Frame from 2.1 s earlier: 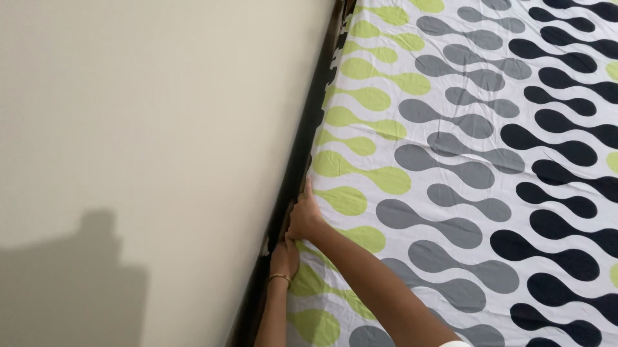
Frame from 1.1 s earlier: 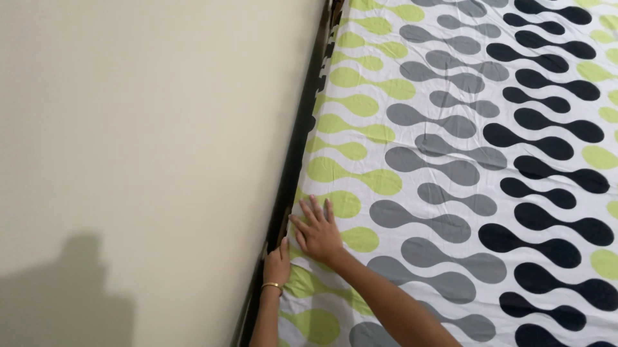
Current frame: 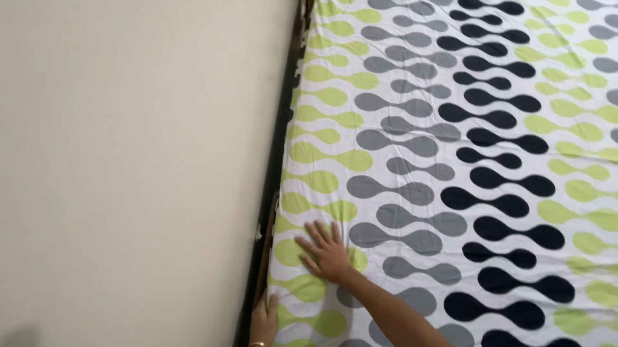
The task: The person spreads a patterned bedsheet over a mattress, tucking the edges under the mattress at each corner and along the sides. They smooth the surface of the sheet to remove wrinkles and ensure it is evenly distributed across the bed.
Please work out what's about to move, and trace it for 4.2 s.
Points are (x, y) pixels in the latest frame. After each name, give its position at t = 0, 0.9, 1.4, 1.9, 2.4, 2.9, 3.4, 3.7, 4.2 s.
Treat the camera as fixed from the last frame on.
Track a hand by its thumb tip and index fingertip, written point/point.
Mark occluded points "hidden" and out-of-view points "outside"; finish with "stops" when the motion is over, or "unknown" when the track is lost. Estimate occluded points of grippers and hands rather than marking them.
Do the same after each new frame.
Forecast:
white bedsheet with green, grey and black pattern: (449, 169) (511, 196) (550, 206) (581, 199) (592, 205) outside outside outside outside
left hand: (276, 298)/(272, 294) (257, 324)/(266, 325) (346, 319)/(326, 299) (470, 299)/(458, 271) (570, 330)/(561, 300) outside outside outside outside
right hand: (297, 257)/(292, 234) (363, 300)/(361, 273) (418, 328)/(404, 307) (472, 304)/(475, 278) outside/(588, 323) outside outside outside outside

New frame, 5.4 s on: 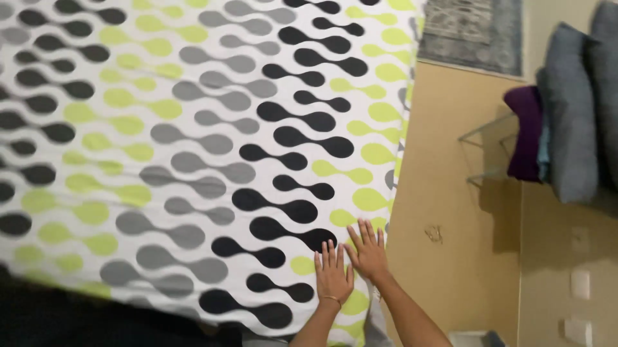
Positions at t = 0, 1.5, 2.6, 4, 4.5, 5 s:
white bedsheet with green, grey and black pattern: (203, 149) (239, 151) (229, 157) (240, 144) (238, 127) (231, 85)
left hand: (350, 264)/(337, 242) (255, 312)/(266, 301) (256, 317)/(273, 310) (299, 315)/(287, 323) (357, 247)/(337, 254) (387, 102)/(368, 95)
right hand: (343, 245)/(349, 224) (305, 271)/(292, 251) (307, 282)/(288, 257) (338, 299)/(315, 289) (394, 177)/(382, 160) (380, 105)/(370, 88)

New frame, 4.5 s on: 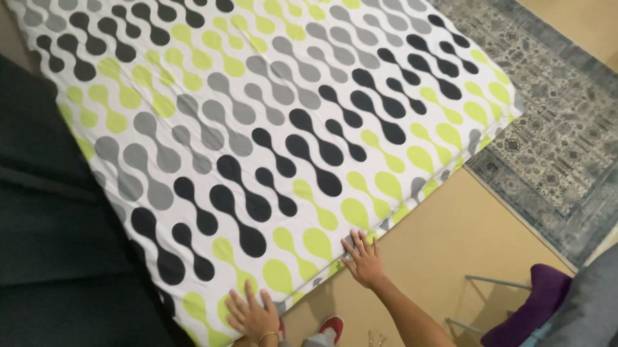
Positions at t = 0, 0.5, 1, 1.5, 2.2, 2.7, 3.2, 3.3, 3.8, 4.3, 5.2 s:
white bedsheet with green, grey and black pattern: (251, 130) (269, 99) (352, 76) (397, 30) (372, 32) (385, 34) (389, 32) (385, 34) (374, 47) (375, 65) (344, 13)
left hand: (267, 291)/(248, 282) (383, 195)/(372, 178) (487, 189)/(481, 170) (518, 109)/(506, 94) (527, 74)/(513, 57) (527, 72)/(512, 53) (526, 73)/(515, 75) (521, 82)/(511, 83) (506, 92)/(496, 96) (507, 93)/(494, 95) (453, 58)/(442, 59)
right hand: (343, 259)/(342, 237) (378, 194)/(381, 174) (487, 187)/(494, 177) (530, 110)/(534, 111) (491, 106)/(481, 108) (498, 93)/(486, 98) (547, 78)/(532, 85) (553, 81)/(537, 88) (491, 104)/(479, 112) (501, 106)/(491, 114) outside/(434, 18)

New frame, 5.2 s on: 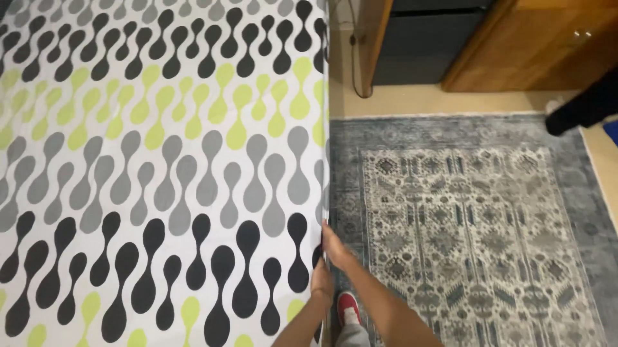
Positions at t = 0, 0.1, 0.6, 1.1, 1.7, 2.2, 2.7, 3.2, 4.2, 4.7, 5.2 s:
white bedsheet with green, grey and black pattern: (164, 164) (163, 165) (174, 150) (178, 113) (187, 61) (192, 43) (199, 30) (198, 15) outside outside outside
left hand: (331, 277)/(327, 264) (334, 277)/(329, 263) (343, 237)/(327, 222) (359, 179)/(349, 189) (348, 139)/(345, 152) (351, 102)/(336, 95) (348, 86)/(335, 98) (342, 67)/(326, 77) (347, 39)/(339, 48) (346, 6)/(334, 18) outside
right hand: (324, 220)/(315, 223) (323, 211)/(311, 216) (331, 169)/(333, 178) (330, 120)/(312, 144) (328, 61)/(326, 81) (329, 64)/(330, 81) (322, 27)/(319, 49) (334, 11)/(334, 28) outside outside outside

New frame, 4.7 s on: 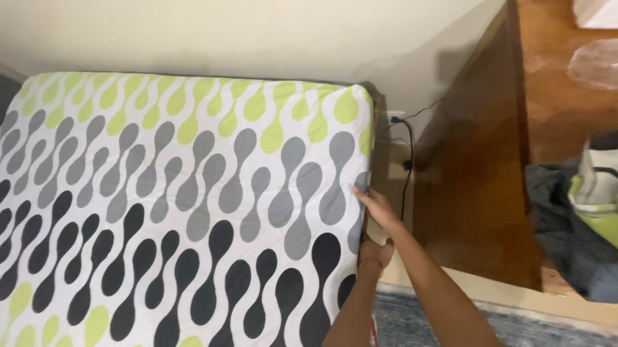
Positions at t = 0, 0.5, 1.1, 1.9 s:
white bedsheet with green, grey and black pattern: (183, 207) (202, 192) (205, 177) (162, 244)
left hand: (392, 243)/(372, 237) (396, 216)/(370, 196) (392, 203)/(380, 190) (396, 232)/(388, 220)
right hand: (351, 188)/(362, 188) (364, 168)/(368, 189) (376, 111)/(365, 137) (339, 171)/(349, 150)

